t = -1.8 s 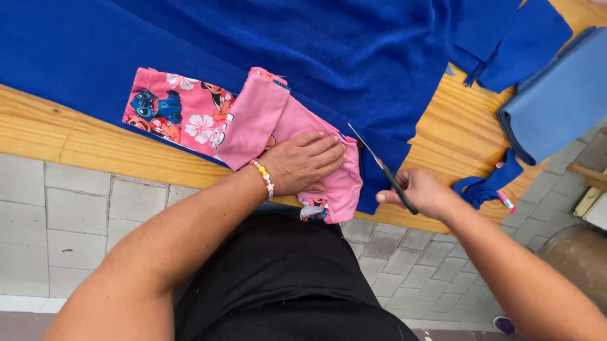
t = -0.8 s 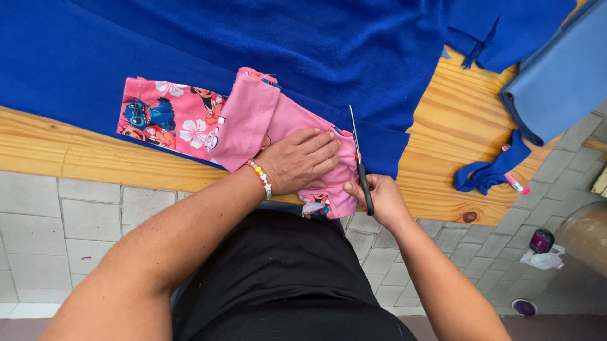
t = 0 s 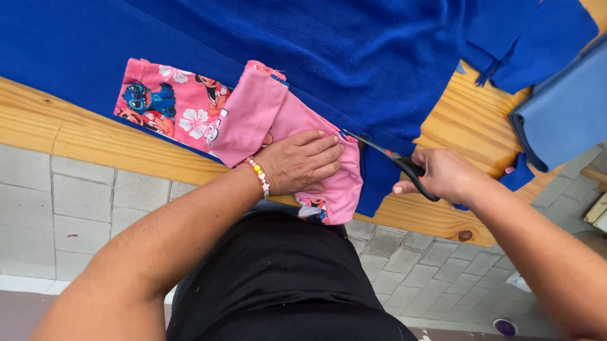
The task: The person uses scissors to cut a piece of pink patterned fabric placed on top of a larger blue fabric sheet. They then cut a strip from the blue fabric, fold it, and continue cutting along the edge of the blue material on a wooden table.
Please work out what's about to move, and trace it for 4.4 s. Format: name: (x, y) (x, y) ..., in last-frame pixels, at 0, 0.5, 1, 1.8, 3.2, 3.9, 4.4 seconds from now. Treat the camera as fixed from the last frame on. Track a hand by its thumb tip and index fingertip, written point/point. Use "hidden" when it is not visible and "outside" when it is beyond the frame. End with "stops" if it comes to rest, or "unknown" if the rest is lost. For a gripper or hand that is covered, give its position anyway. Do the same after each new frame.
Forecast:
black-handled scissors: (393, 157) (394, 147) (391, 147) (391, 148) (390, 144) (384, 143) (383, 142)
pink patterned pants: (249, 125) (248, 127) (289, 145) (255, 133) (238, 125) stops
left hand: (328, 191)/(341, 161) (328, 191)/(341, 162) (294, 113)/(274, 49) (243, 158)/(243, 132) (284, 179)/(304, 141) stops
right hand: (395, 191)/(419, 182) (401, 177)/(425, 164) (398, 178)/(431, 162) (398, 179)/(427, 164) (399, 175)/(432, 162) (391, 176)/(427, 156) (391, 175)/(425, 157)

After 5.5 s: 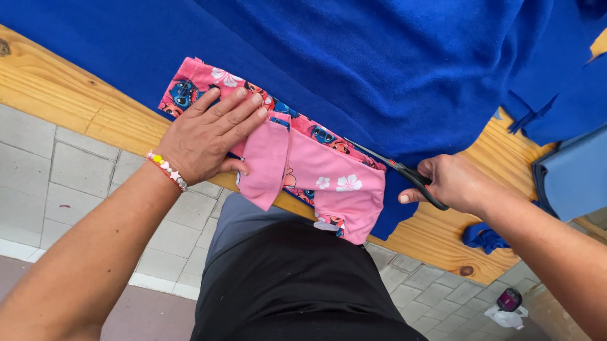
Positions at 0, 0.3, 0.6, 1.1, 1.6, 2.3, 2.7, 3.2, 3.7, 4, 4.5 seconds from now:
black-handled scissors: (396, 167) (389, 163) (387, 163) (381, 157) (375, 153) (365, 148) (358, 145) (350, 140) (342, 134) (337, 131) (325, 124)
pink patterned pants: (277, 150) (276, 150) (275, 150) (272, 149) (270, 149) (267, 147) (266, 146) (265, 147) (262, 146) stops
left hand: (253, 176)/(267, 111) (255, 178)/(268, 111) (255, 176)/(268, 112) (254, 177)/(267, 111) (253, 176)/(266, 110) (251, 174)/(260, 112) (249, 171)/(252, 114) stops
right hand: (398, 200)/(436, 188) (393, 194)/(421, 189) (391, 192)/(420, 188) (384, 189)/(415, 184) (380, 186)/(408, 181) (364, 182)/(395, 176) (360, 181)/(391, 173) (354, 177)/(382, 169) (347, 172)/(375, 163) (344, 163)/(373, 159) (330, 160)/(361, 155)

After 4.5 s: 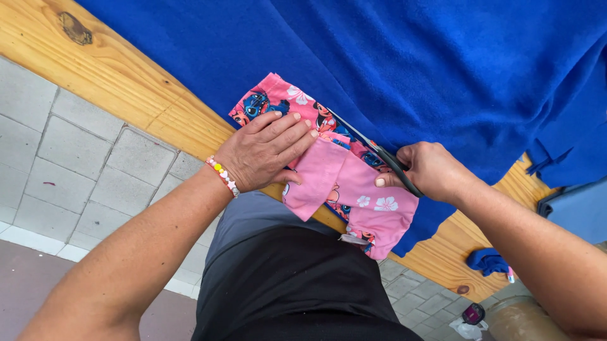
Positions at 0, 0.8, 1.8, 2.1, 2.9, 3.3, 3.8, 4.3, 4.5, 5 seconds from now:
black-handled scissors: (375, 149) (363, 141) (354, 130) (349, 122) (340, 112) (331, 106) (323, 101) (315, 95) (314, 92) (306, 87)
pink patterned pants: (322, 165) (322, 164) (317, 166) (316, 165) (313, 162) (310, 161) stops
left hand: (305, 187)/(316, 134) (303, 187)/(314, 134) (294, 182)/(303, 123) (271, 167)/(275, 105) (269, 168)/(275, 105) (266, 169)/(272, 107) stops
right hand: (376, 183)/(405, 182) (360, 179)/(387, 174) (353, 164)/(381, 162) (352, 160)/(381, 157) (342, 151)/(371, 148) (330, 145)/(366, 144) (323, 141)/(355, 138) (314, 136)/(349, 133) (316, 131)/(351, 129) (305, 127)/(343, 126)

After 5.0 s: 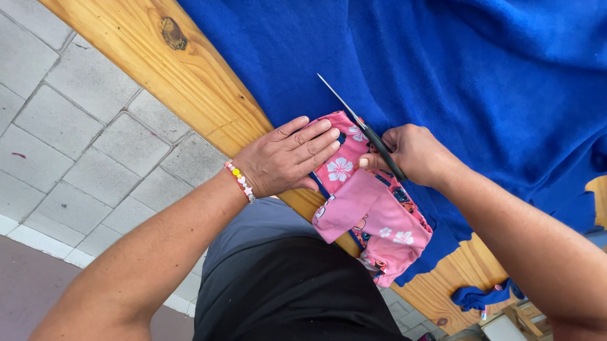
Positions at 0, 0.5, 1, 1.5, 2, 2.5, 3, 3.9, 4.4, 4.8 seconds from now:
black-handled scissors: (364, 127) (359, 122) (391, 156) (267, 222) (228, 159) (242, 151) (244, 146) (266, 135) (277, 128) (288, 120)
left hand: (323, 196)/(340, 144) (322, 195)/(339, 144) (322, 197)/(338, 144) (230, 130)/(255, 114) (223, 137)/(261, 115) stops
right hand: (358, 162)/(390, 167) (352, 156)/(384, 162) (384, 194)/(413, 195) (241, 244)/(246, 259) (199, 155)/(189, 167) (216, 145)/(198, 160) (215, 138)/(194, 165) (239, 127)/(217, 149) (252, 121)/(230, 143) (263, 114)/(239, 137)

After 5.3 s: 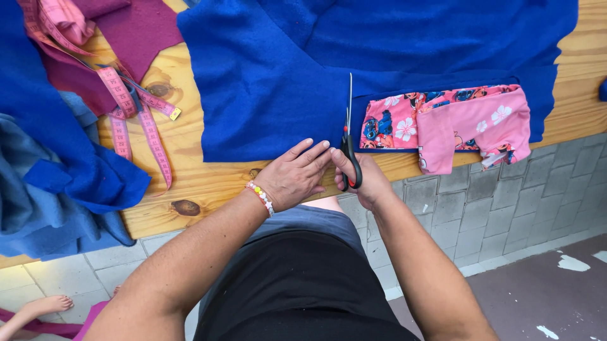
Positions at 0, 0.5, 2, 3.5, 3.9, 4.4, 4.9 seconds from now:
black-handled scissors: (347, 134) (348, 129) (388, 98) (599, 71) (594, 64) stops
pink patterned pants: (446, 124) (446, 124) (446, 124) (446, 124) (447, 122) (496, 152) outside
large blue fabric sheet: (379, 47) (379, 47) (378, 8) (383, 5) stops
left hand: (328, 190)/(333, 159) (329, 189)/(333, 158) (315, 80)/(314, 51) (469, 149)/(461, 115) (479, 127)/(493, 90) (591, 198)/(590, 192) (504, 137)/(515, 122)
right hand: (332, 148)/(335, 171) (335, 144)/(336, 167) (408, 126)/(432, 92) (592, 98)/outside (598, 105)/outside (579, 206)/(585, 158) outside

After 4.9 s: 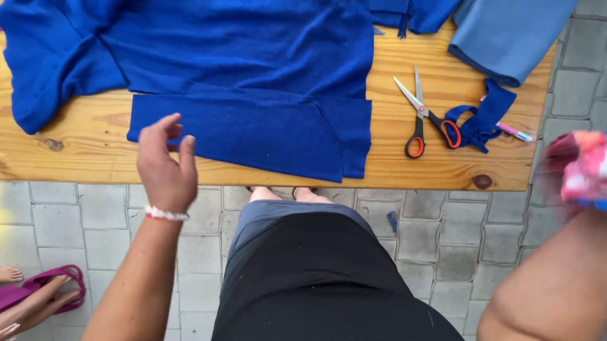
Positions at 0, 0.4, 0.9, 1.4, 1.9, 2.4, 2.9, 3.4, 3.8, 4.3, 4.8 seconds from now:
black-handled scissors: (423, 112) (423, 112) (423, 112) (423, 112) (423, 112) (423, 112) (423, 112) (417, 133) (410, 161) (431, 151) (434, 106)
pink patterned pants: (580, 170) (489, 74) (513, 63) stops
tapered blue fabric piece: (245, 133) (234, 136) (236, 134) (174, 135) (229, 107) (502, 90) (472, 70) stops
large blue fabric sheet: (213, 45) (213, 45) (213, 45) (213, 45) (213, 45) (213, 45) (209, 26) (209, 32) (207, 36) (287, 53) (296, 35)
left hand: (187, 134)/(178, 116) (143, 129)/(119, 122) (166, 127)/(150, 126) (106, 139)/(89, 136) (138, 68)/(111, 69) outside (357, 109)/(358, 89) (352, 110)/(356, 93) (352, 110)/(351, 105) (314, 184)/(310, 181) (362, 120)/(362, 126)
right hand: (488, 138)/(514, 113) (473, 110)/(513, 102) (322, 159)/(333, 143) (277, 154)/(299, 147) (345, 164)/(355, 135) (525, 165)/(547, 158) (421, 145)/(446, 120) (413, 166)/(434, 148) (413, 193)/(429, 179) (461, 177)/(456, 163) (460, 118)/(466, 111)

